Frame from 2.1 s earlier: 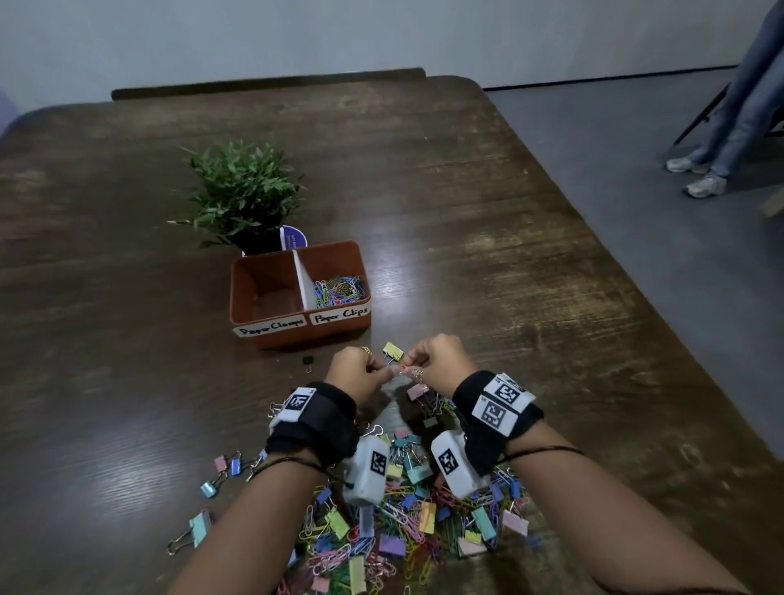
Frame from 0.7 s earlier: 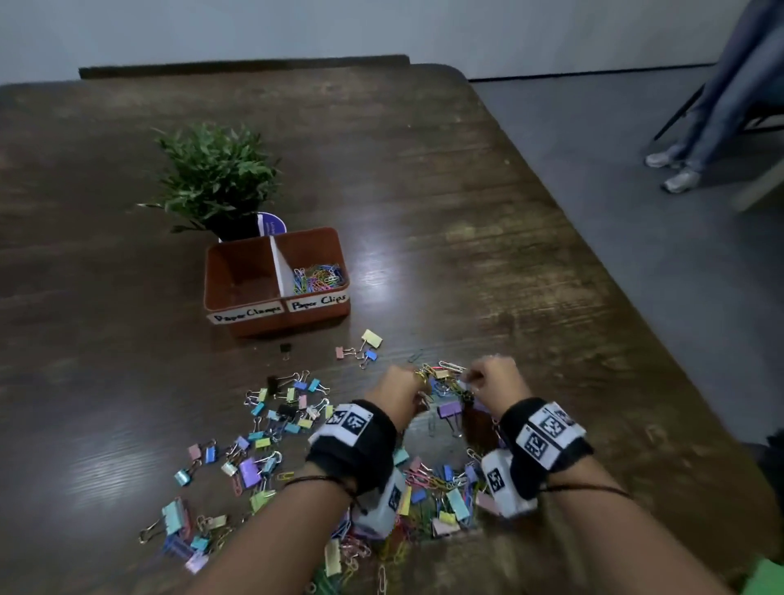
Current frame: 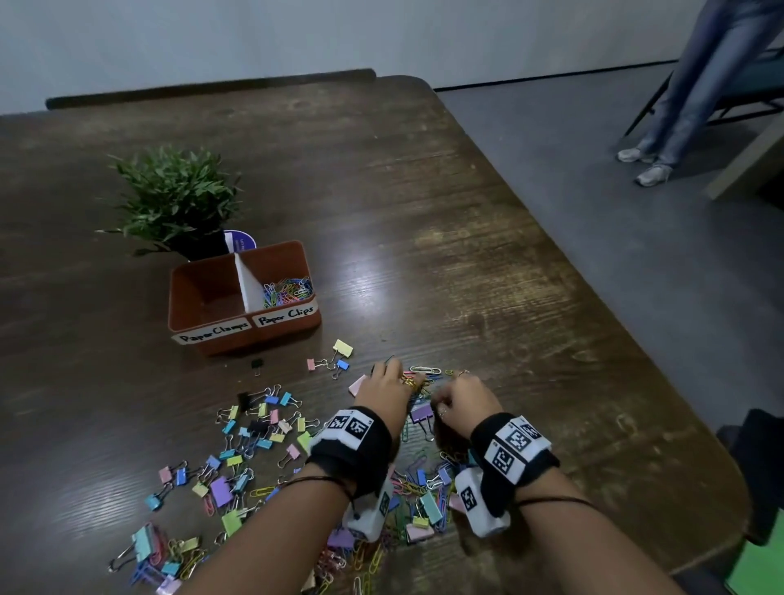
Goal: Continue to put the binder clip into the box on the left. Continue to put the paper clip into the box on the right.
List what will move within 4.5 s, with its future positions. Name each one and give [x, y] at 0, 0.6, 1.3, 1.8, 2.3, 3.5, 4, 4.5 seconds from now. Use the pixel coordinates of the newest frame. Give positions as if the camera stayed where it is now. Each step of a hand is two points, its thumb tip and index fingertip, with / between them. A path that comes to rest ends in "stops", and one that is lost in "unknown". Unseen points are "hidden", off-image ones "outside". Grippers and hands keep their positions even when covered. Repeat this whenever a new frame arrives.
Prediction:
pale paper clip: hidden hidden hidden hidden hidden [328, 317] [268, 279] hidden
green and yellow paper clips: hidden hidden [437, 380] [441, 370] [440, 383] [391, 357] [287, 273] hidden
left hand: [399, 410]/[418, 377] [410, 409]/[421, 387] [403, 399]/[403, 390] [432, 392]/[437, 372] [412, 389]/[412, 383] [316, 328]/[319, 336] [266, 280]/[264, 286] [322, 357]/[333, 346]
right hand: [444, 400]/[431, 399] [453, 392]/[438, 380] [460, 408]/[459, 393] [454, 396]/[449, 369] [465, 386]/[457, 391] [402, 356]/[401, 356] [287, 275]/[291, 271] [376, 356]/[369, 352]

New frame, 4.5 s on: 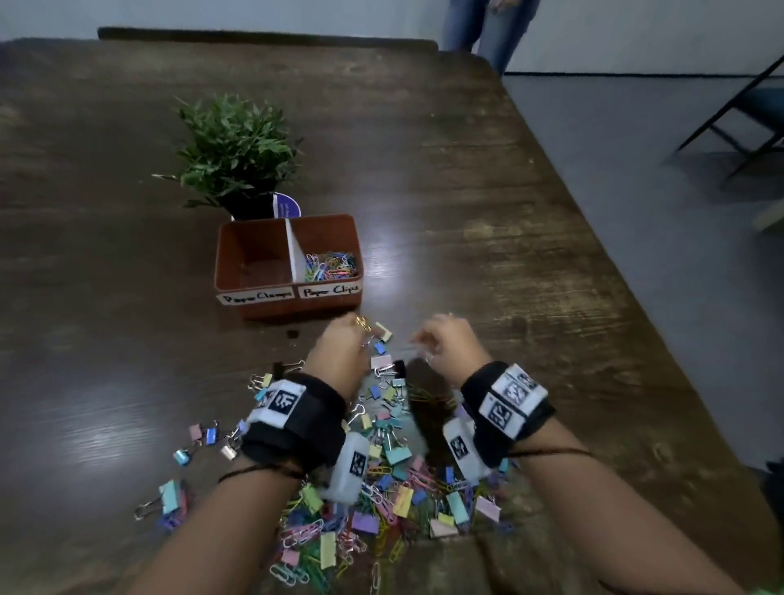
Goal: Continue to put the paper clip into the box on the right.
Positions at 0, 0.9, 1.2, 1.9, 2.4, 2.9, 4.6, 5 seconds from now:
left hand: [368, 339]/[379, 329] [427, 415]/[427, 397] [420, 408]/[423, 397] [414, 409]/[421, 396] [400, 373]/[402, 367] [323, 277]/[320, 276] unknown
right hand: [421, 346]/[414, 341] [452, 414]/[446, 401] [458, 408]/[450, 403] [459, 422]/[452, 413] [451, 414]/[455, 409] [400, 320]/[398, 322] [422, 400]/[414, 400] [431, 411]/[423, 408]

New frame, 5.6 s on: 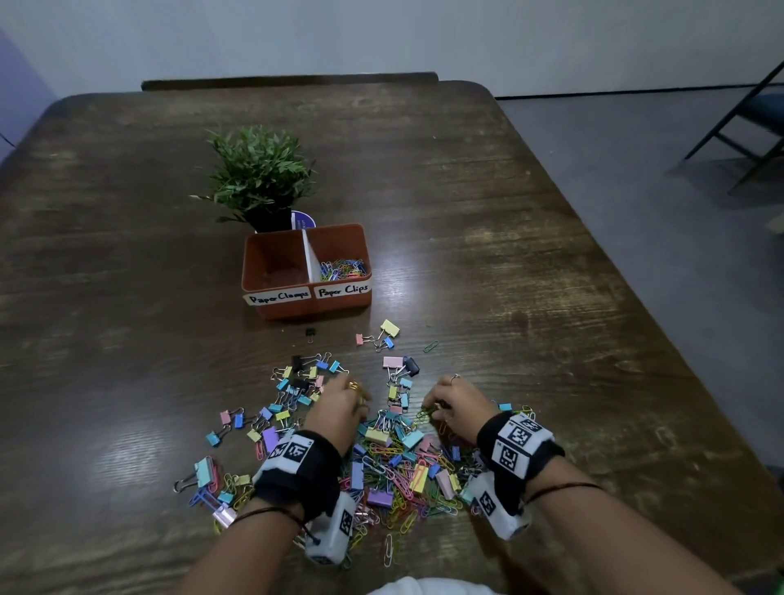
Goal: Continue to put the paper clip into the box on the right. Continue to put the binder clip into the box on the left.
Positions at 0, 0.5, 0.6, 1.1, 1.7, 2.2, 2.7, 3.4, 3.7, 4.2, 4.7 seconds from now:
small yellow binder clip: [377, 436] [377, 436] [377, 436] [377, 436] [377, 436] [377, 436] [336, 406] [292, 301] [343, 313] [378, 304] [422, 335]
white paper clip: hidden hidden hidden hidden hidden hidden [347, 382] [321, 314] [349, 319] [354, 320] [343, 252]
left hand: [367, 400]/[369, 399] [387, 440]/[381, 414] [388, 439]/[376, 418] [374, 426]/[368, 431] [392, 429]/[377, 427] [382, 407]/[377, 410] [345, 376]/[344, 379] [312, 306]/[315, 307] [338, 314]/[343, 311] [342, 313]/[347, 314] [333, 253]/[335, 250]
right hand: [433, 411]/[423, 402] [425, 425]/[416, 407] [432, 422]/[422, 412] [452, 407]/[439, 409] [446, 428]/[441, 409] [454, 405]/[451, 405] [391, 314]/[390, 311] [326, 319]/[327, 307] [358, 338]/[357, 336] [385, 323]/[376, 314] [432, 341]/[434, 345]

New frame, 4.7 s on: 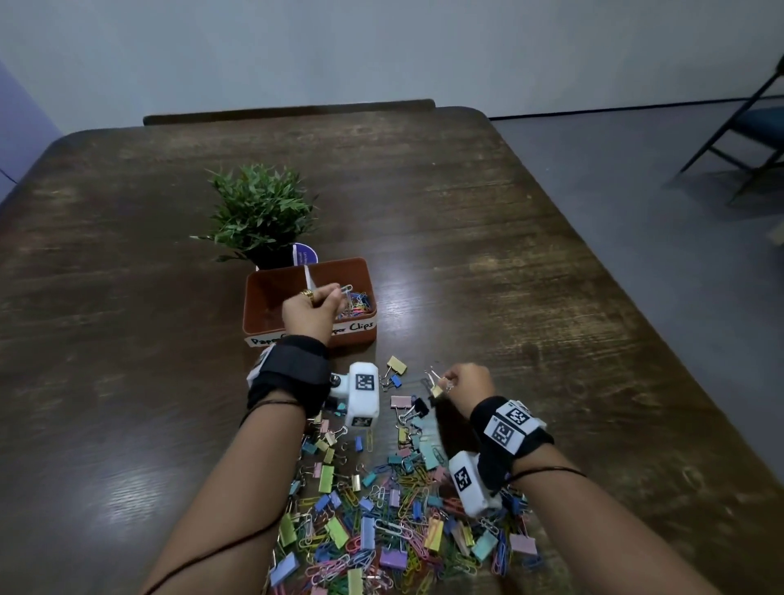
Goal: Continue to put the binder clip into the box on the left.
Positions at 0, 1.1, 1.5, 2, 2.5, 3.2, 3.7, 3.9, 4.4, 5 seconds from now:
pink binder clip: [401, 401] hidden hidden [372, 412] [362, 391] stops
left hand: [337, 293]/[338, 288] [419, 408]/[412, 391] [394, 420]/[401, 414] [371, 412]/[375, 397] [354, 469]/[377, 425] [406, 436]/[399, 430] [414, 477]/[414, 470] [401, 485]/[398, 475] [383, 472]/[372, 458] [373, 457]/[373, 457]
right hand: [442, 379]/[444, 383] [443, 392]/[442, 392] [452, 406]/[445, 391] [431, 391]/[430, 387] [432, 421]/[423, 415] [447, 424]/[431, 409] [457, 439]/[451, 440] [470, 438]/[459, 435] [475, 444]/[468, 447] [415, 466]/[432, 455]

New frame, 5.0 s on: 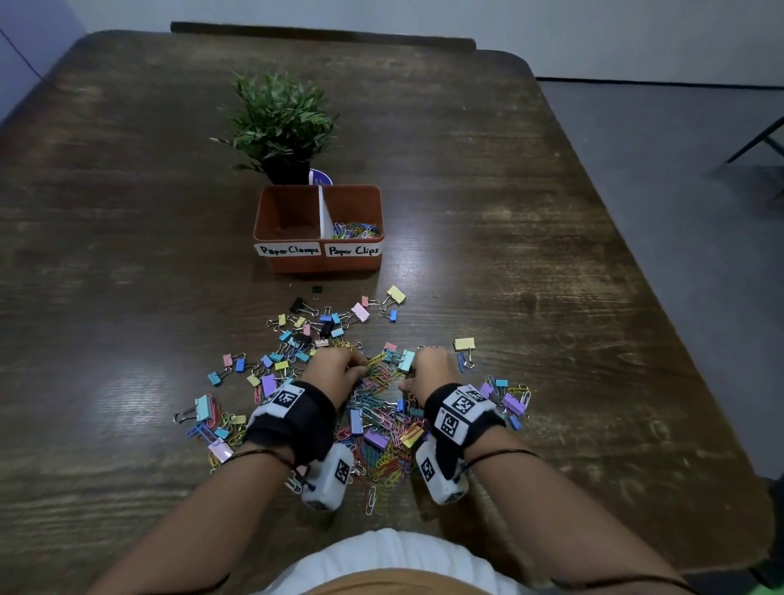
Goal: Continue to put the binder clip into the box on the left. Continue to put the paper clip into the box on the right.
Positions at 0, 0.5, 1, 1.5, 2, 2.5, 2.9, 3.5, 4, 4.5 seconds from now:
teal binder clip: [407, 361] [407, 361] [407, 361] [407, 361] [407, 361] [407, 361] [407, 361] [396, 321] [409, 317] [409, 317]
bunch of colored paper clips: hidden hidden hidden [372, 364] [354, 226] [348, 226] hidden hidden hidden hidden
left hand: [362, 367]/[362, 368] [363, 368]/[357, 376] [371, 381]/[363, 369] [373, 363]/[371, 362] [352, 233]/[345, 232] [338, 250]/[341, 224] [346, 384]/[365, 369] [345, 366]/[357, 348] [338, 370]/[364, 342] [309, 381]/[338, 354]
right hand: [400, 383]/[417, 376] [427, 376]/[414, 378] [394, 366]/[386, 361] [396, 372]/[390, 368] [372, 242]/[370, 237] [364, 252]/[359, 239] [388, 388]/[369, 385] [393, 367]/[373, 349] [395, 378]/[372, 368] [383, 364]/[363, 337]

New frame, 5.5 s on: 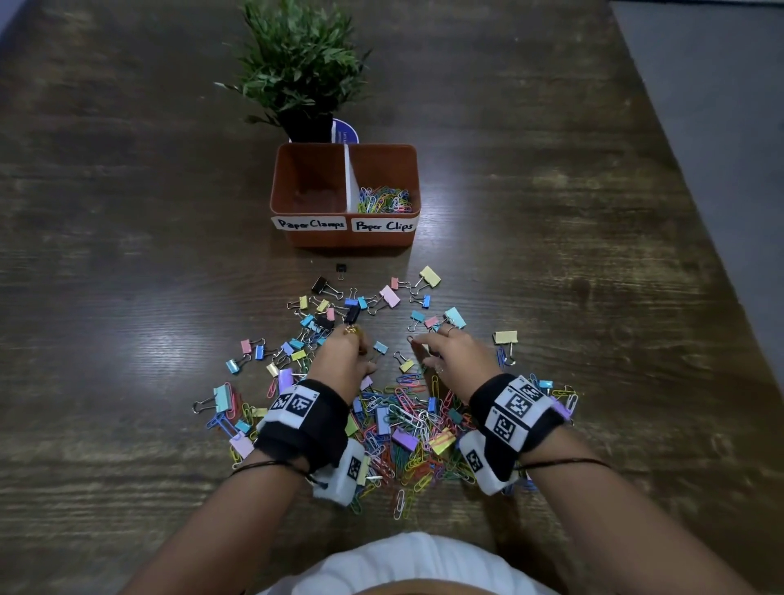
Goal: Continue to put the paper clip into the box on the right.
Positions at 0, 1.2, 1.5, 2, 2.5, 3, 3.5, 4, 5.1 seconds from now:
small bunch of paper clips: hidden hidden hidden [393, 387] [376, 211] [380, 202] hidden hidden hidden
green paper clip: hidden hidden hidden [425, 384] [440, 254] [393, 192] hidden hidden hidden
left hand: [374, 362]/[367, 351] [385, 363]/[388, 356] [402, 401]/[394, 390] [390, 385]/[390, 384] [381, 211]/[369, 207] [365, 215]/[374, 189] [378, 395]/[384, 392] [378, 415]/[365, 391] [359, 366]/[358, 368]
right hand: [428, 355]/[414, 335] [432, 389]/[415, 364] [432, 381]/[427, 373] [440, 388]/[434, 388] [435, 262]/[435, 260] [400, 219]/[395, 187] [397, 405]/[394, 391] [410, 402]/[399, 395] [401, 388]/[394, 382]

